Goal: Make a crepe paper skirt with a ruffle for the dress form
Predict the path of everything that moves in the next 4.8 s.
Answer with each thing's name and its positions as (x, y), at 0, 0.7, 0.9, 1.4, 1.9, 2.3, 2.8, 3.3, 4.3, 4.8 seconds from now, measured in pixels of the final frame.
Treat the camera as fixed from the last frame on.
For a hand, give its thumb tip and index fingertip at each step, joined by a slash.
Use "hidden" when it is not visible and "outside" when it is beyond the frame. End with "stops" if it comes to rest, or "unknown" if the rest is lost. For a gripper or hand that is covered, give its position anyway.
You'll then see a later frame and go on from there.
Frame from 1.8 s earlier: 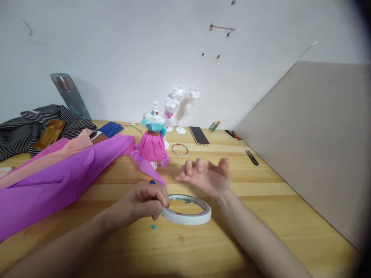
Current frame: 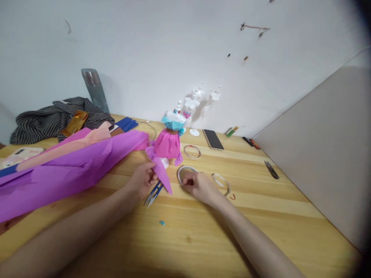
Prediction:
blue-handled thread snips: (154, 194) (154, 194) (152, 196) (175, 204) (174, 160) (167, 157) (177, 168) (169, 158) (163, 158) (161, 159)
purple crepe paper ruffle strip: (160, 170) (155, 173) (161, 172) (165, 171) (162, 174) (162, 169) (165, 171) (164, 172) (165, 176) (165, 176)
left hand: (158, 163)/(156, 167) (157, 161)/(155, 169) (159, 163)/(157, 172) (163, 167)/(160, 168) (159, 166)/(159, 169) (161, 167)/(163, 172) (167, 170)/(165, 176) (163, 170)/(163, 175) (165, 173)/(166, 179) (164, 173)/(165, 179)
right hand: (189, 185)/(186, 189) (167, 193)/(156, 195) (161, 191)/(158, 193) (189, 204)/(176, 202) (183, 160)/(182, 158) (173, 159)/(174, 154) (178, 170)/(177, 167) (177, 156)/(187, 164) (164, 156)/(176, 161) (164, 159)/(171, 166)

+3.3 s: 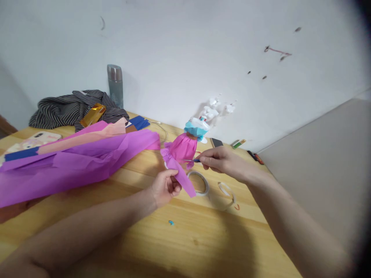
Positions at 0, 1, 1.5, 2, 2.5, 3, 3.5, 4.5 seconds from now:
blue-handled thread snips: (196, 161) (185, 160) (185, 160) (188, 158) (191, 161) (188, 159) (195, 160) (205, 165)
purple crepe paper ruffle strip: (180, 173) (182, 177) (181, 177) (181, 177) (180, 179) (178, 177) (160, 167) (173, 171)
left hand: (178, 171)/(178, 175) (180, 174)/(181, 180) (180, 174)/(181, 180) (179, 174)/(180, 177) (179, 174)/(181, 179) (177, 173)/(177, 176) (158, 153)/(169, 162) (171, 170)/(177, 172)
right hand: (199, 159)/(207, 169) (183, 158)/(193, 164) (183, 161)/(189, 169) (189, 158)/(190, 165) (198, 167)/(188, 161) (191, 166)/(185, 158) (196, 166)/(189, 158) (199, 164)/(193, 164)

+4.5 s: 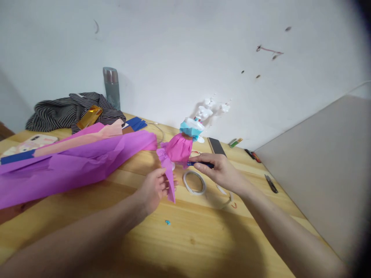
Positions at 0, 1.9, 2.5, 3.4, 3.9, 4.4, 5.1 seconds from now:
blue-handled thread snips: (198, 164) (178, 160) (175, 161) (221, 153) (205, 160) (235, 110) (192, 100)
dress form with pink skirt and blue top: (181, 144) (181, 144) (181, 144) (181, 144) (181, 144) (181, 144) (187, 157)
purple crepe paper ruffle strip: (169, 171) (156, 153) (155, 151) (154, 148) (155, 150) (155, 149) (162, 166)
left hand: (167, 170)/(173, 172) (159, 152)/(160, 152) (160, 151)/(163, 152) (159, 149)/(161, 148) (161, 150)/(162, 148) (161, 149)/(160, 148) (165, 154)/(161, 157)
right hand: (193, 163)/(188, 163) (178, 162)/(173, 157) (175, 163)/(171, 158) (231, 155)/(208, 151) (206, 167)/(193, 157) (215, 114)/(210, 110) (185, 112)/(191, 116)

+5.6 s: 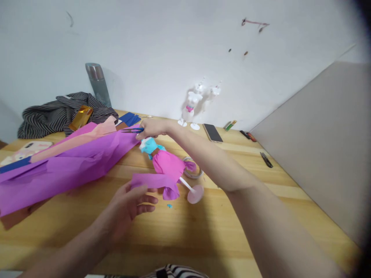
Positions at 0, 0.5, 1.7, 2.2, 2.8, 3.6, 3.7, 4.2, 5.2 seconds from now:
blue-handled thread snips: (133, 130) (112, 152) (132, 131) (204, 183) (186, 202) (206, 171) (207, 171) (198, 183) (185, 203)
dress form with pink skirt and blue top: (165, 162) (155, 167) stops
purple crepe paper ruffle strip: (155, 181) (152, 192) (152, 212) (150, 190) (156, 204) (154, 204) (154, 205) (154, 201) (152, 200)
left hand: (148, 185)/(151, 184) (155, 190)/(151, 197) (156, 230)/(152, 236) (151, 176)/(151, 190) (164, 196)/(162, 200) (163, 195)/(158, 202) (163, 196)/(157, 202) (163, 193)/(159, 203) (162, 197)/(158, 204)
right hand: (138, 140)/(146, 137) (120, 157)/(124, 154) (137, 127)/(139, 145) (187, 188)/(193, 190) (191, 202)/(184, 217) (201, 173)/(201, 178) (200, 174)/(200, 177) (201, 182)/(195, 191) (179, 191)/(175, 205)

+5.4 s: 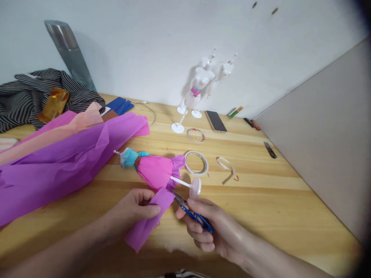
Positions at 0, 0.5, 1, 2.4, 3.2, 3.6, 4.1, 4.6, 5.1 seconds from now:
white double-sided tape roll: (196, 163) (196, 163) (196, 163) (215, 158) (199, 153) (197, 153) (192, 142) (181, 139) (187, 135)
blue-handled thread snips: (192, 213) (192, 212) (194, 213) (237, 162) (219, 150) (214, 150) (212, 143) (202, 140) (212, 127)
purple crepe paper ruffle strip: (151, 219) (152, 220) (152, 220) (146, 203) stops
left hand: (164, 209)/(158, 213) (167, 209)/(159, 215) (167, 209)/(158, 214) (138, 168)/(133, 183) (184, 152)/(189, 156) (182, 151)/(180, 158) (180, 161)/(176, 169) (174, 169)/(168, 172) (177, 170)/(173, 173)
right hand: (185, 200)/(180, 216) (184, 198)/(180, 214) (188, 200)/(182, 214) (224, 169)/(226, 171) (211, 161)/(212, 162) (207, 161)/(206, 161) (205, 151)/(209, 155) (191, 151)/(194, 151) (204, 144)/(211, 144)

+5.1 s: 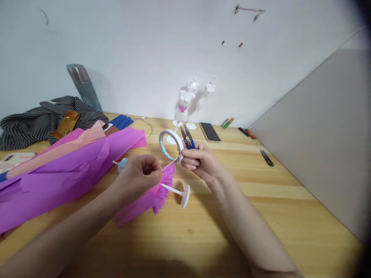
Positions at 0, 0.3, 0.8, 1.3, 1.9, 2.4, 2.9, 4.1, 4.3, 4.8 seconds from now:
white double-sided tape roll: (171, 146) (181, 143) (184, 140) (186, 135) (180, 137) (167, 144) stops
blue-handled thread snips: (188, 139) (196, 135) (197, 135) (199, 136) (188, 148) (172, 155) stops
left hand: (161, 175)/(157, 178) (160, 176)/(156, 179) (160, 178)/(155, 182) (158, 178)/(154, 182) (152, 188)/(147, 194) (148, 193)/(141, 201) (150, 191)/(143, 200) (151, 192)/(145, 202) (149, 194)/(147, 204) (147, 192)/(145, 202)
right hand: (182, 152)/(190, 153) (190, 146)/(201, 149) (186, 144)/(186, 147) (188, 142)/(187, 141) (179, 152)/(180, 151) (171, 160)/(170, 160) (169, 162)/(168, 161) (169, 163)/(167, 162) (169, 163)/(168, 162) (171, 162)/(171, 162)

